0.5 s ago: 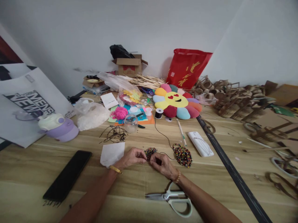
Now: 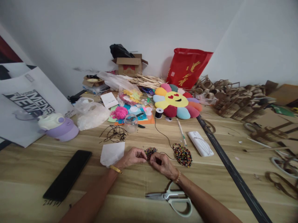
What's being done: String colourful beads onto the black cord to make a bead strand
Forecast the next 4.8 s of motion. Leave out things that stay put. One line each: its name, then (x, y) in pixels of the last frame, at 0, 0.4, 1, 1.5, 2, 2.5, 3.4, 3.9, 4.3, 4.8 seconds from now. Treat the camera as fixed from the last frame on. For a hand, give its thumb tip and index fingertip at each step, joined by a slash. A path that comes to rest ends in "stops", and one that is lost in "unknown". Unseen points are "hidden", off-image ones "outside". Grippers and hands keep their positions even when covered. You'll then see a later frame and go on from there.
left hand: (148, 163)/(146, 161) (148, 163)/(146, 161) (148, 163)/(146, 161) (148, 162)/(146, 160) (148, 163)/(146, 161) (150, 165)/(147, 162) (150, 164)/(148, 161) (149, 162)/(147, 160) (148, 158)/(145, 156) (143, 155)/(144, 157)

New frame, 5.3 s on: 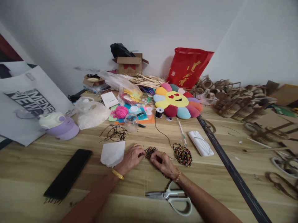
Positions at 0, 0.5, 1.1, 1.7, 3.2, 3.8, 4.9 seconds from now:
left hand: (144, 155)/(146, 157) (143, 154)/(145, 156) (144, 155)/(145, 157) (147, 156)/(148, 156) (148, 158)/(148, 157) (148, 158)/(148, 157) (150, 161)/(149, 160)
right hand: (151, 160)/(152, 162) (152, 157)/(153, 159) (153, 154)/(155, 157) (154, 154)/(155, 156) (151, 159)/(152, 161) (151, 159)/(153, 162) (150, 162)/(152, 161)

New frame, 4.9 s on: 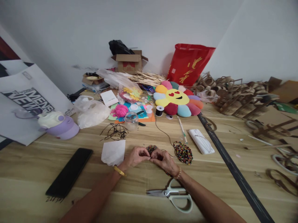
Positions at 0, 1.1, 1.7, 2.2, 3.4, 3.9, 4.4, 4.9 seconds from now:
black cord strung with colourful beads: (164, 171) (164, 171) (165, 170) (166, 171) (159, 178) stops
left hand: (151, 159)/(149, 158) (151, 156)/(149, 157) (149, 152)/(149, 155) (146, 150)/(146, 152) (105, 152)/(104, 150) (84, 164)/(69, 162) (82, 164)/(67, 160) (76, 180)/(56, 176)
right hand: (150, 160)/(152, 160) (150, 159)/(151, 160) (161, 150)/(161, 153) (160, 158)/(161, 158) (152, 163)/(155, 167) stops

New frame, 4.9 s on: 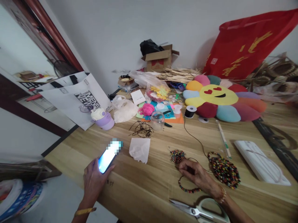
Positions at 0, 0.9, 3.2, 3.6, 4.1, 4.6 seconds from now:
black smartphone: (107, 158) (111, 168) stops
left hand: (110, 164)/(99, 157) (94, 181)/(80, 181) (94, 177)/(97, 173) (75, 184)/(71, 184) (110, 181)/(89, 172) (111, 181)/(91, 172)

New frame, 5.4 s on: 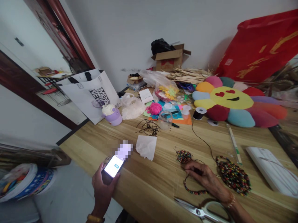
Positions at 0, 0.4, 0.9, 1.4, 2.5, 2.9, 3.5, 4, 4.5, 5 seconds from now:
black cord strung with colourful beads: (191, 192) (191, 192) (191, 192) (191, 192) (194, 193) (193, 192) (194, 191) (196, 188) stops
left hand: (119, 171)/(102, 162) (118, 170)/(103, 161) (118, 169)/(103, 160) (145, 170)/(148, 166) (192, 165)/(187, 167) (190, 164)/(186, 167) (188, 163)/(186, 167) (184, 155)/(184, 158) (182, 161)/(183, 163) (182, 161)/(182, 163)
right hand: (185, 171)/(185, 173) (185, 171)/(185, 173) (186, 170)/(185, 174) (185, 170)/(186, 175) (189, 168)/(189, 171) (185, 167)/(187, 169) (187, 166)/(188, 169) (195, 163)/(194, 166) (195, 162)/(195, 163) (193, 162)/(193, 165)

